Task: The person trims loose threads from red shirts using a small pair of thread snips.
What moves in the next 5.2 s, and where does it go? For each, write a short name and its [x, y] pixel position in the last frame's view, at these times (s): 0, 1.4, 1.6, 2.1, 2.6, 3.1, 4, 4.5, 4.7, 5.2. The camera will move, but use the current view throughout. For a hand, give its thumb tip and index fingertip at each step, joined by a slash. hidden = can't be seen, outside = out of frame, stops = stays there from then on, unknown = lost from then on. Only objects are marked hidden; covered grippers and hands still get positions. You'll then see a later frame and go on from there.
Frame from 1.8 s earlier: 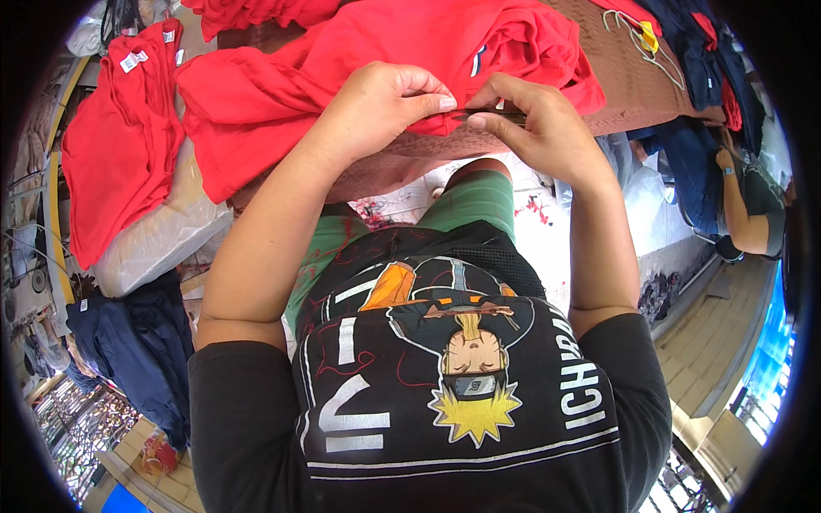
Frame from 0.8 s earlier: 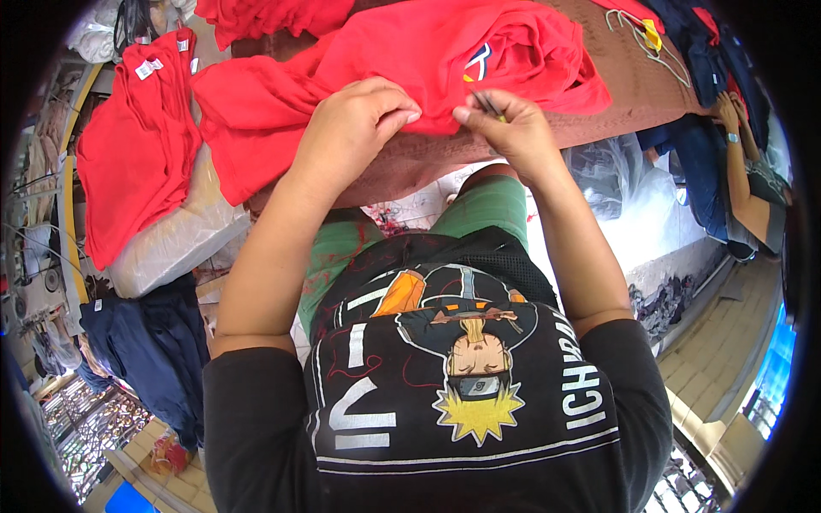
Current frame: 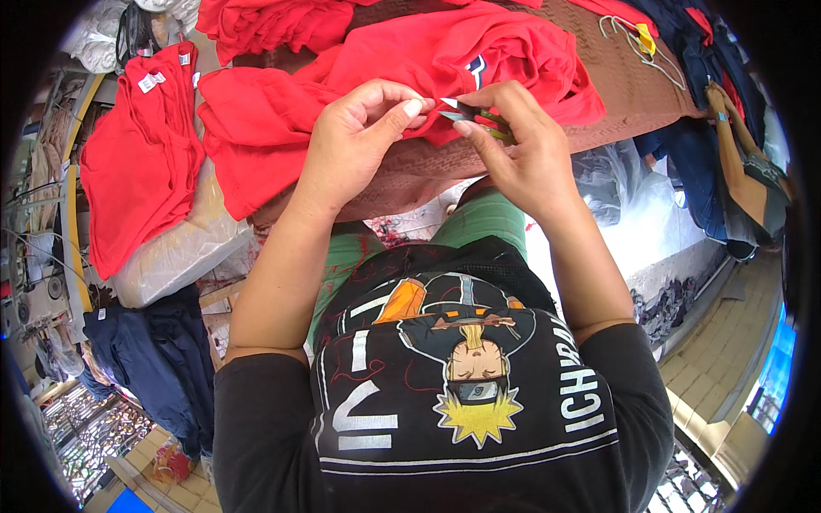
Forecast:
red T-shirt: [398, 62] [391, 81] [391, 83] [332, 128] [386, 64] [391, 73] [318, 91] [351, 89] [332, 46] [374, 81]
small thread snips: [477, 117] [484, 135] [472, 133] [548, 83] [482, 78] [521, 20] [627, 61] [514, 138] [645, 67] [584, 100]
left hand: [416, 102]/[421, 103] [418, 128]/[431, 134] [429, 145]/[438, 150] [109, 176]/[165, 128] [384, 90]/[383, 78] [376, 83]/[405, 48] unknown
right hand: [461, 125]/[472, 102] [467, 146]/[485, 120] [460, 140]/[478, 123] [520, 78]/[537, 64] [465, 76]/[454, 54] [470, 8]/[488, 28] [602, 48]/[602, 48] [486, 141]/[494, 145] [628, 32]/[619, 48] [572, 78]/[568, 96]

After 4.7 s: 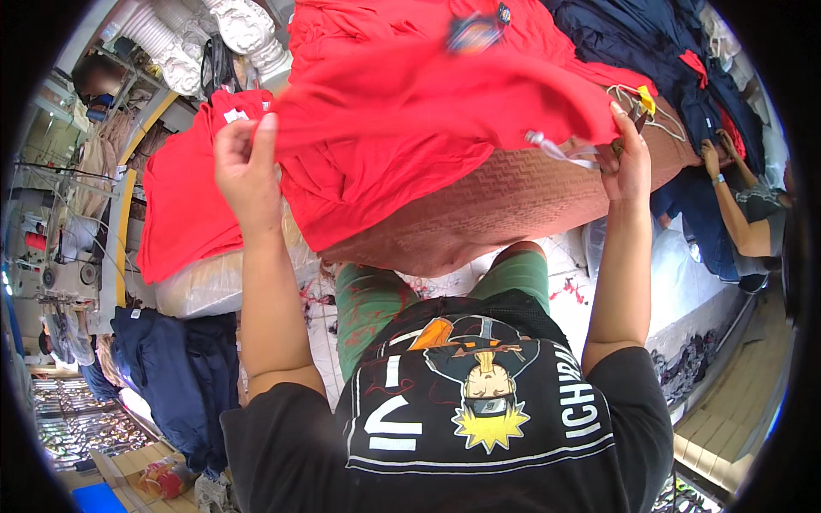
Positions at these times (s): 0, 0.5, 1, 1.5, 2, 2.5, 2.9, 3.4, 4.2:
red T-shirt: [410, 122] [429, 155] [413, 163] [426, 149] [335, 10] [379, 71] [28, 309] [97, 170] [181, 195]
small thread snips: [631, 128] [592, 166] [590, 165] [599, 163] [551, 126] [500, 96] hidden hidden [552, 26]
left hand: [271, 122]/[263, 121] [371, 213]/[354, 189] outside [440, 209]/[414, 154] [136, 39]/[182, 16] [302, 126]/[307, 115] [38, 178]/[49, 146] [32, 202]/[31, 209] [223, 32]/[226, 26]
right hand: [616, 103]/[611, 117] [581, 148]/[580, 164] [574, 153]/[574, 165] [588, 150]/[586, 163] [655, 22]/[637, 19] [475, 90]/[478, 112] unknown

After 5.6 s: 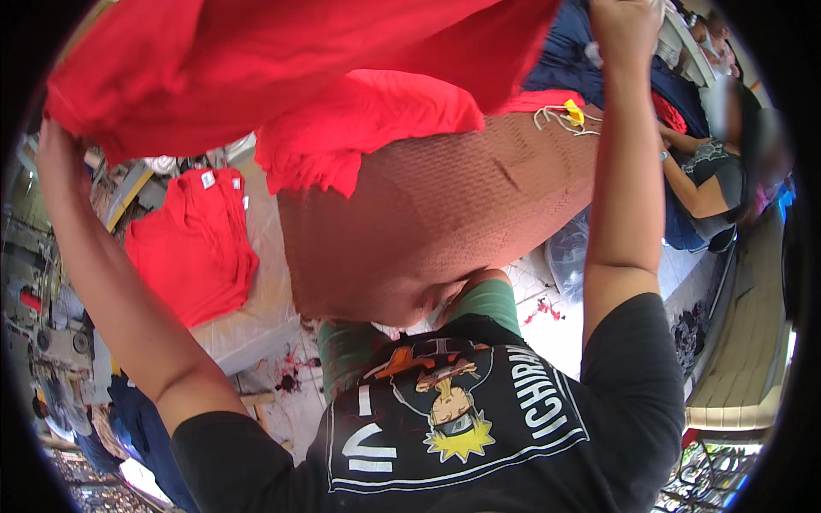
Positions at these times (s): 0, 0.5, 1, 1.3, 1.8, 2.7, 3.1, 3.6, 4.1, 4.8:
red T-shirt: [308, 51] [353, 127] [390, 191] [379, 212] [411, 202] [345, 228] [349, 232] [340, 231] [339, 226] [389, 212]
small thread snips: hidden hidden hidden [560, 157] [511, 183] [431, 203] [434, 219] [435, 221] [428, 220] [468, 222]

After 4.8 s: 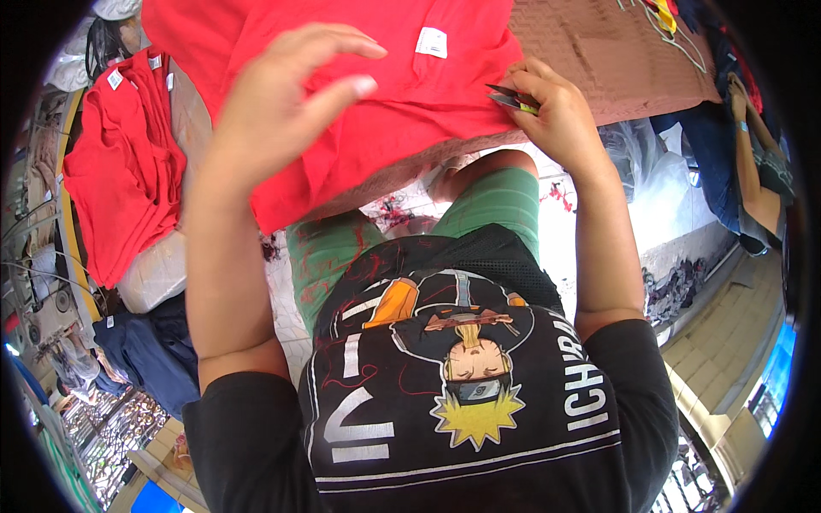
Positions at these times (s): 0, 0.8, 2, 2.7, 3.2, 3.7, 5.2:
red T-shirt: [372, 71] [387, 77] [311, 72] [307, 73] [313, 71] [311, 73] [393, 81]
small thread snips: [513, 99] [624, 117] [481, 67] [459, 83] [445, 82] [455, 85] [647, 22]
left hand: [362, 87]/[371, 53] [294, 44]/[302, 34] [420, 51]/[416, 49] [418, 53]/[416, 53] [421, 56]/[421, 55] [422, 56]/[421, 57] [348, 150]/[310, 98]
right hand: [508, 105]/[506, 82] [591, 99]/[581, 108] [469, 73]/[469, 55] [460, 90]/[451, 72] [451, 92]/[448, 77] [459, 93]/[459, 82] [607, 9]/outside

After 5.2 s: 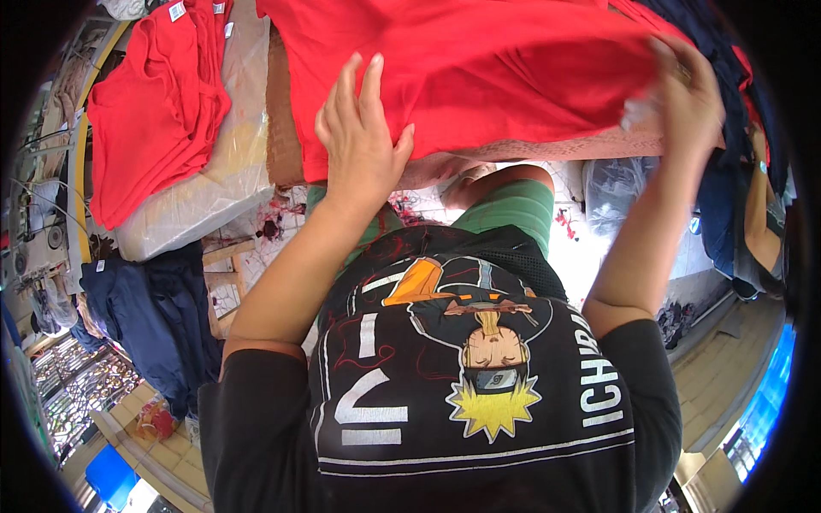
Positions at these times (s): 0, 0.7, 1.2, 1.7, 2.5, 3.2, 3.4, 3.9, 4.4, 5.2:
red T-shirt: [468, 71] [448, 72] [445, 90] [442, 86] [439, 71] [436, 80] [440, 84] [447, 82] [442, 83] [434, 69]
small thread snips: [673, 67] [587, 96] [469, 84] [473, 98] [451, 101] [485, 111] [527, 89] [599, 43] [460, 67] [441, 93]
left hand: [404, 126]/[388, 68] [337, 158]/[344, 146] [433, 137]/[422, 110] [407, 103]/[417, 103] [411, 120]/[422, 118] [383, 152]/[381, 130] [297, 113]/[292, 91] [315, 101]/[317, 97] [416, 111]/[416, 94] [411, 132]/[388, 107]
right hand: [643, 52]/[649, 40] [577, 98]/[574, 82] [464, 94]/[465, 70] [462, 105]/[460, 93] [454, 107]/[445, 90] [462, 123]/[461, 79] [525, 91]/[505, 59] [583, 50]/[584, 38] [448, 71]/[452, 55] [432, 97]/[429, 84]

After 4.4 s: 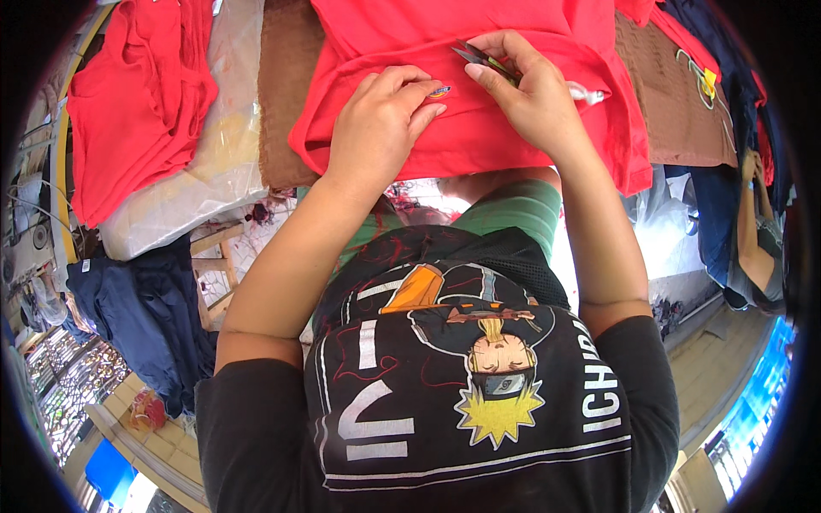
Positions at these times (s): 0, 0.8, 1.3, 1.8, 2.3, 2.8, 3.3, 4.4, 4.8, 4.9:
red T-shirt: [462, 77] [455, 60] [455, 63] [457, 62] [457, 56] [454, 54] [450, 57] [455, 80] [461, 23] outside
small thread snips: [485, 62] [462, 89] [460, 88] [458, 92] [448, 107] [450, 96] [452, 95] [501, 41] [664, 53] [718, 71]
left hand: [431, 108]/[433, 89] [424, 131]/[400, 101] [423, 129]/[404, 116] [402, 107]/[396, 104] [405, 108]/[402, 100] [398, 121]/[395, 111] [431, 141]/[407, 116] [131, 105]/[229, 81] [231, 47]/[225, 37] [94, 81]/[96, 71]
right hand: [471, 65]/[476, 47] [450, 93]/[448, 77] [451, 98]/[450, 81] [452, 102]/[447, 86] [451, 115]/[442, 97] [452, 102]/[444, 87] [454, 104]/[444, 87] [495, 54]/[494, 27] [647, 52]/[657, 30] [700, 62]/[709, 47]

